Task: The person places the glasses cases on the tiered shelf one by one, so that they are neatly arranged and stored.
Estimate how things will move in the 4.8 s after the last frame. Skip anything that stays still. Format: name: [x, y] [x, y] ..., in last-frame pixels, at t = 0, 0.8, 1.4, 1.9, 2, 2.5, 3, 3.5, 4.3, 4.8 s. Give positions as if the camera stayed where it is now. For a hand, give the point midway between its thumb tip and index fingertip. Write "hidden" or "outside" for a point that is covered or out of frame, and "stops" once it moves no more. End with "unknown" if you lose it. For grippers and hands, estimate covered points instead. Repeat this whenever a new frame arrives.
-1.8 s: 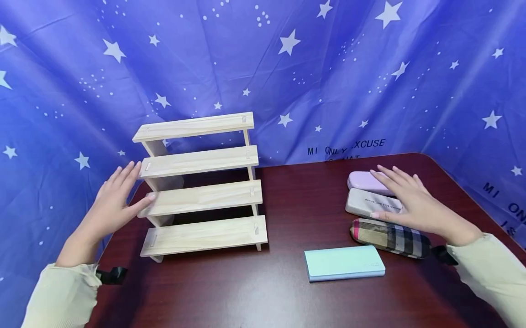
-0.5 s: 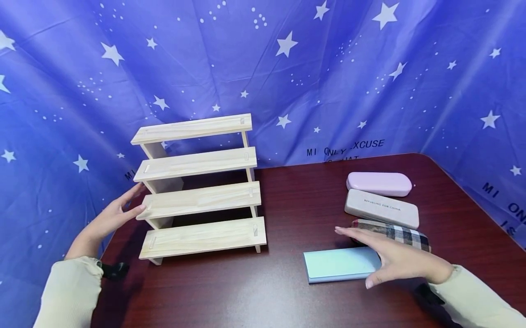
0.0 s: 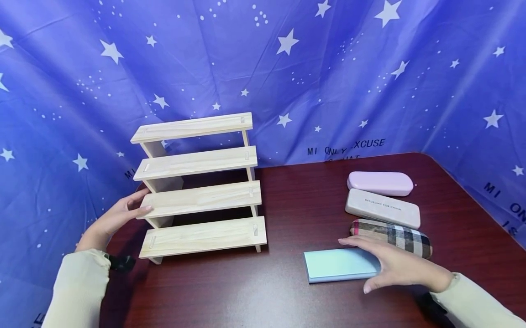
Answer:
wooden tiered shelf: [200, 185] [200, 184] [200, 184] [212, 183] [215, 183] [232, 182] [251, 179] [267, 177] [278, 174] [278, 174]
light blue glasses case: [344, 264] [344, 264] [345, 264] [345, 263] [346, 261] [350, 250] [351, 240] [350, 221] [337, 178] [320, 153]
left hand: [151, 198] [150, 200] [151, 201] [162, 201] [165, 201] [184, 200] [201, 197] [216, 192] [228, 188] [227, 189]
right hand: [356, 268] [355, 265] [357, 265] [360, 264] [361, 263] [366, 251] [367, 241] [366, 220] [353, 177] [333, 149]

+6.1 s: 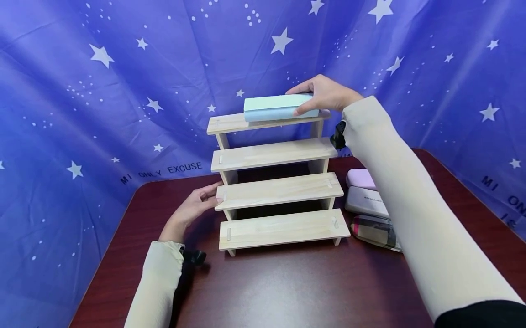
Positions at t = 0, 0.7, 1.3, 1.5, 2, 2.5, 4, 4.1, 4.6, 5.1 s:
light blue glasses case: [281, 108] [271, 114] stops
plaid glasses case: [380, 233] [380, 233] [380, 233] [380, 233] [380, 233] [380, 233] [380, 233] [380, 233] [380, 233] [392, 235]
right hand: [294, 103] [281, 108] [281, 107] [282, 102] [311, 93] [348, 119] [393, 205] [394, 211] [401, 229] [405, 233]

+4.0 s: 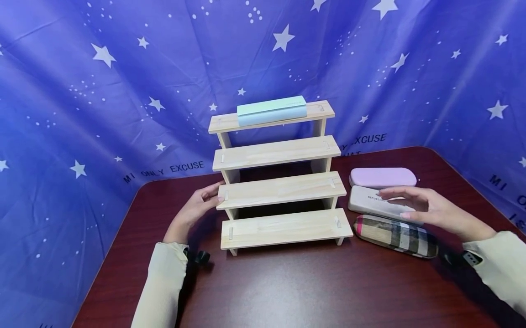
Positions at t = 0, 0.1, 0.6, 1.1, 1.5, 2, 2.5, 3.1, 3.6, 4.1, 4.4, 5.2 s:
plaid glasses case: [396, 236] [396, 236] [396, 236] [396, 236] [395, 235] [395, 235] [395, 237] [398, 231] [407, 208] [406, 180] [395, 170] [357, 145]
right hand: [397, 205] [398, 211] [404, 229] [409, 233] [403, 237] [402, 237] [402, 240] [407, 232] [418, 208] [416, 178] [406, 168] [367, 144]

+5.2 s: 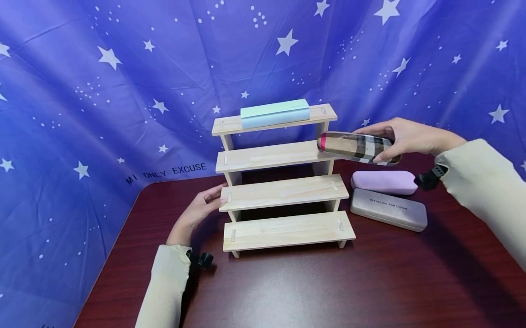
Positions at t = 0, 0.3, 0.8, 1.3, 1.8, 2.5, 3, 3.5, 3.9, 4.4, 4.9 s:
plaid glasses case: [359, 148] [341, 146] [315, 145] [290, 149] [278, 151] stops
right hand: [369, 147] [352, 146] [323, 142] [299, 147] [286, 149] [286, 146] [290, 145] [306, 143] [329, 144] [362, 154] [397, 170]

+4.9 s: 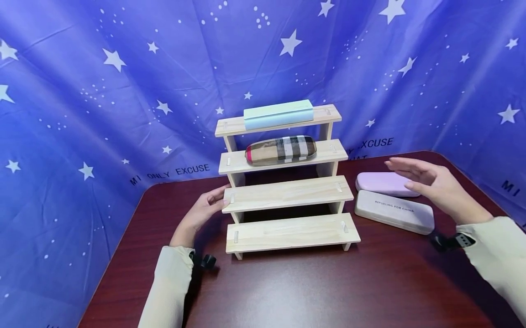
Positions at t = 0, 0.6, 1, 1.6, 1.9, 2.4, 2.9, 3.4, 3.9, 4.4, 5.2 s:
gray glasses case with lettering: [394, 211] [394, 211] [394, 211] [394, 211] [392, 211] [393, 211] [396, 211] [402, 209] [409, 194] [404, 183] [346, 188]
right hand: [402, 172] [418, 195] [417, 203] [411, 208] [411, 209] [410, 213] [415, 212] [422, 208] [429, 192] [424, 182] [364, 188]

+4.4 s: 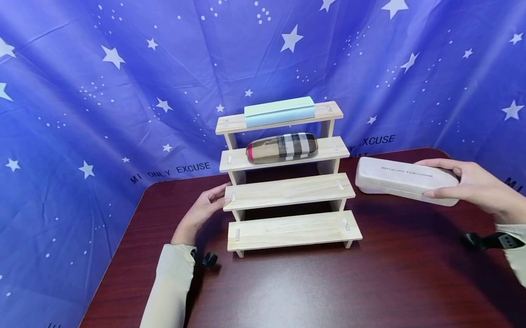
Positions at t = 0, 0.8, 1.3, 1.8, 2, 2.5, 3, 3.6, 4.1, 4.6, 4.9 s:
gray glasses case with lettering: [407, 180] [348, 186] [304, 188] [286, 189] stops
right hand: [427, 180] [366, 186] [319, 186] [301, 186] [299, 187] [300, 183] [301, 182] [333, 184] [384, 178] [402, 177] [404, 177]

